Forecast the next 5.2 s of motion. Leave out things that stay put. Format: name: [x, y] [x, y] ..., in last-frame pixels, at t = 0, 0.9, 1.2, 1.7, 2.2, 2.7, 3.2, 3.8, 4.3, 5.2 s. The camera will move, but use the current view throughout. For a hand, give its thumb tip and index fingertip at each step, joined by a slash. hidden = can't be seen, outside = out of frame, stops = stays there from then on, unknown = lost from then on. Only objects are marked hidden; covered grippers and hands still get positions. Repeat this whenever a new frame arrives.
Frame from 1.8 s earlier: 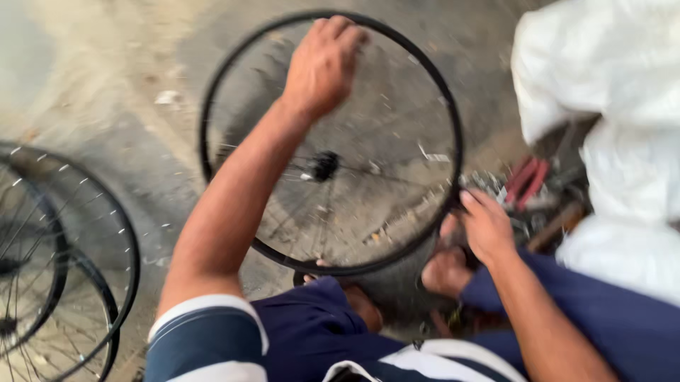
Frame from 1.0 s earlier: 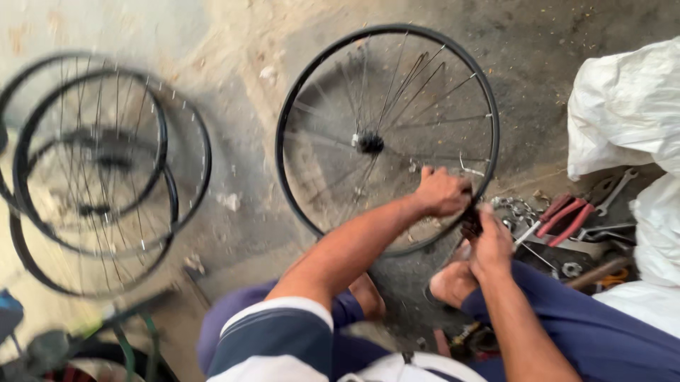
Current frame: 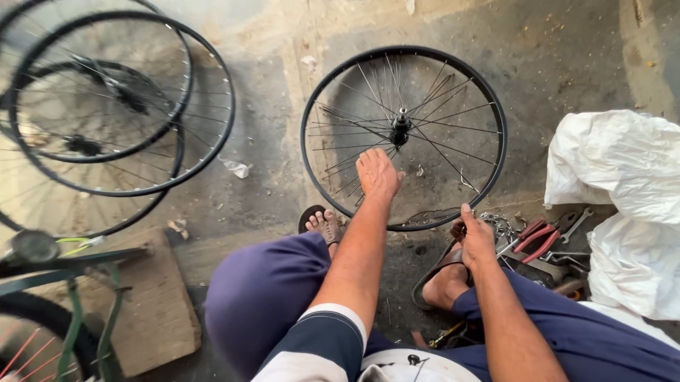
black spoked bicycle wheel: [404, 138] [399, 137] [403, 139] [404, 137] [405, 130] [405, 135] [409, 151] [407, 137] [409, 135] [414, 139]
left hand: [397, 169]/[378, 152] [446, 177]/[426, 158] [392, 147]/[392, 141] [435, 166]/[417, 172] [375, 116]/[373, 116] [414, 182]/[408, 187] [439, 185]/[439, 181] [464, 196]/[453, 197] [480, 197]/[473, 202] [485, 205]/[476, 211]
right hand: [467, 205]/[462, 218] [430, 216]/[432, 221] [442, 214]/[443, 219] [455, 208]/[451, 218] [448, 209]/[445, 217] [439, 207]/[441, 214] [428, 213]/[435, 224] [478, 228]/[475, 219] [508, 222]/[507, 219] [491, 225]/[493, 219]

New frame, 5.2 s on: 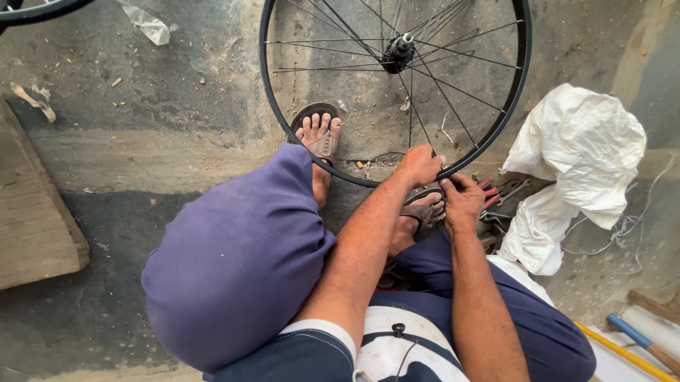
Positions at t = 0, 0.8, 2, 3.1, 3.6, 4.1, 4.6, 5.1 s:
left hand: [444, 158]/[432, 160] [439, 160]/[426, 160] [441, 151]/[433, 162] [437, 159]/[424, 169] [435, 157]/[418, 165] [435, 159]/[416, 168] [422, 151]/[417, 128] [437, 160]/[428, 150]
right hand: [442, 180]/[445, 174] [435, 172]/[442, 167] [425, 181]/[420, 170] [446, 188]/[442, 181] [441, 188]/[439, 186] [468, 181]/[468, 180] [446, 153]/[447, 152] [453, 180]/[456, 174]

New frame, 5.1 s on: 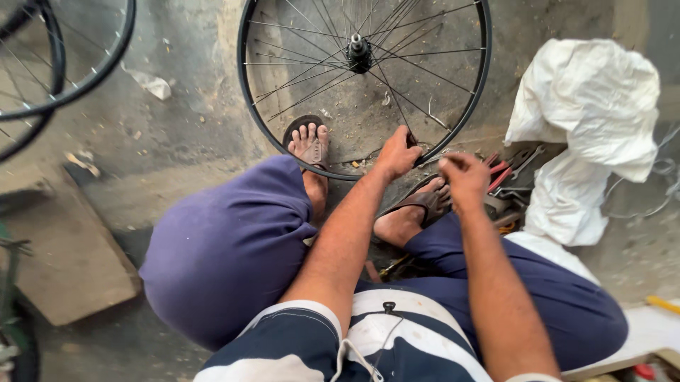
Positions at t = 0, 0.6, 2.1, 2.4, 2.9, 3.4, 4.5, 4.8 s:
left hand: [421, 147]/[412, 139] [429, 140]/[422, 134] [434, 143]/[438, 132] [423, 150]/[424, 136] [415, 138]/[425, 129] [421, 137]/[432, 129] [424, 141]/[434, 132] [426, 142]/[434, 134]
right hand: [442, 163]/[445, 156] [443, 164]/[456, 161] [430, 158]/[433, 154] [419, 153]/[423, 148] [466, 155]/[470, 151] [469, 155]/[468, 156] [429, 146]/[428, 143] [425, 144]/[428, 141]

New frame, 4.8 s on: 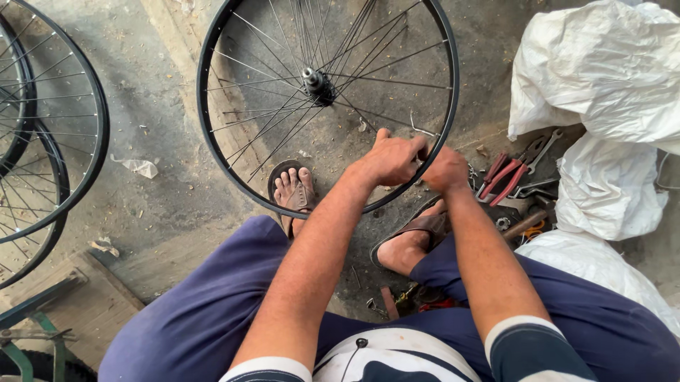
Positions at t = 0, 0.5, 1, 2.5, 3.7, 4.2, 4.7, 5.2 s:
left hand: [413, 168]/[421, 157] [412, 169]/[414, 165] [424, 156]/[425, 151] [309, 59]/[309, 53] [289, 128]/[284, 133] [343, 145]/[344, 147] [375, 170]/[367, 158] [377, 148]/[372, 144]
right hand: [422, 159]/[425, 155] [420, 164]/[426, 164] [452, 159]/[453, 157] [395, 193]/[395, 180] [396, 190]/[394, 174] [394, 188]/[393, 174] [389, 192]/[389, 178] [389, 191]/[389, 176]

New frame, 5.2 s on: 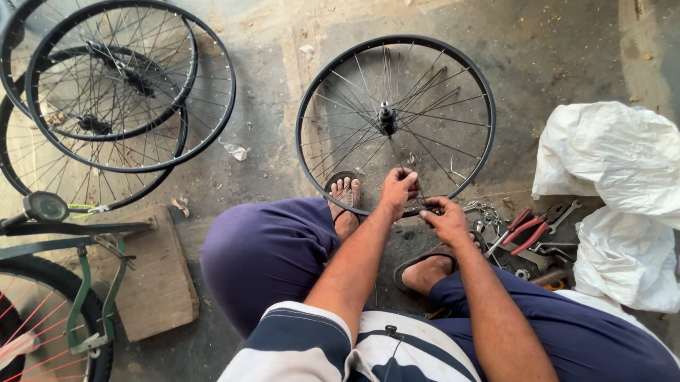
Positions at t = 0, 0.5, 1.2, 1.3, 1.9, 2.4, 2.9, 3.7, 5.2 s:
left hand: [419, 169]/[415, 167] [421, 175]/[411, 175] [451, 194]/[441, 187] [451, 189]/[443, 184] [465, 185]/[463, 191] [463, 184]/[460, 191] [457, 189]/[447, 191] [457, 193]/[464, 183] [450, 194]/[450, 192]
right hand: [420, 213]/[423, 202] [424, 209]/[428, 194] [445, 208]/[446, 200] [449, 215]/[448, 209] [484, 202]/[494, 196] [479, 203]/[489, 198] [477, 202]/[479, 195] [466, 199]/[470, 194] [453, 205]/[458, 197]

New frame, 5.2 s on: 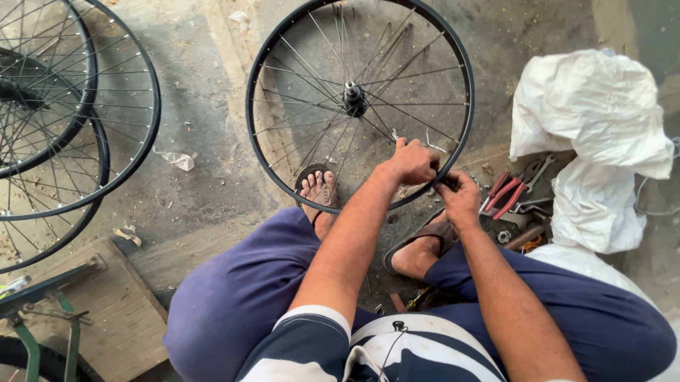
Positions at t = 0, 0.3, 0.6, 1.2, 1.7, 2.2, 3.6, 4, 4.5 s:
left hand: [433, 176]/[432, 172] [435, 174]/[430, 172] [430, 173]/[428, 174] [432, 172]/[426, 175] [432, 170]/[427, 171] [434, 170]/[429, 171] [445, 174]/[439, 167] stops
right hand: [436, 184]/[441, 176] [446, 193]/[442, 182] [449, 190]/[448, 185] [461, 186]/[458, 179] [427, 194]/[426, 189] [426, 193]/[425, 189] [459, 187]/[461, 181] stops

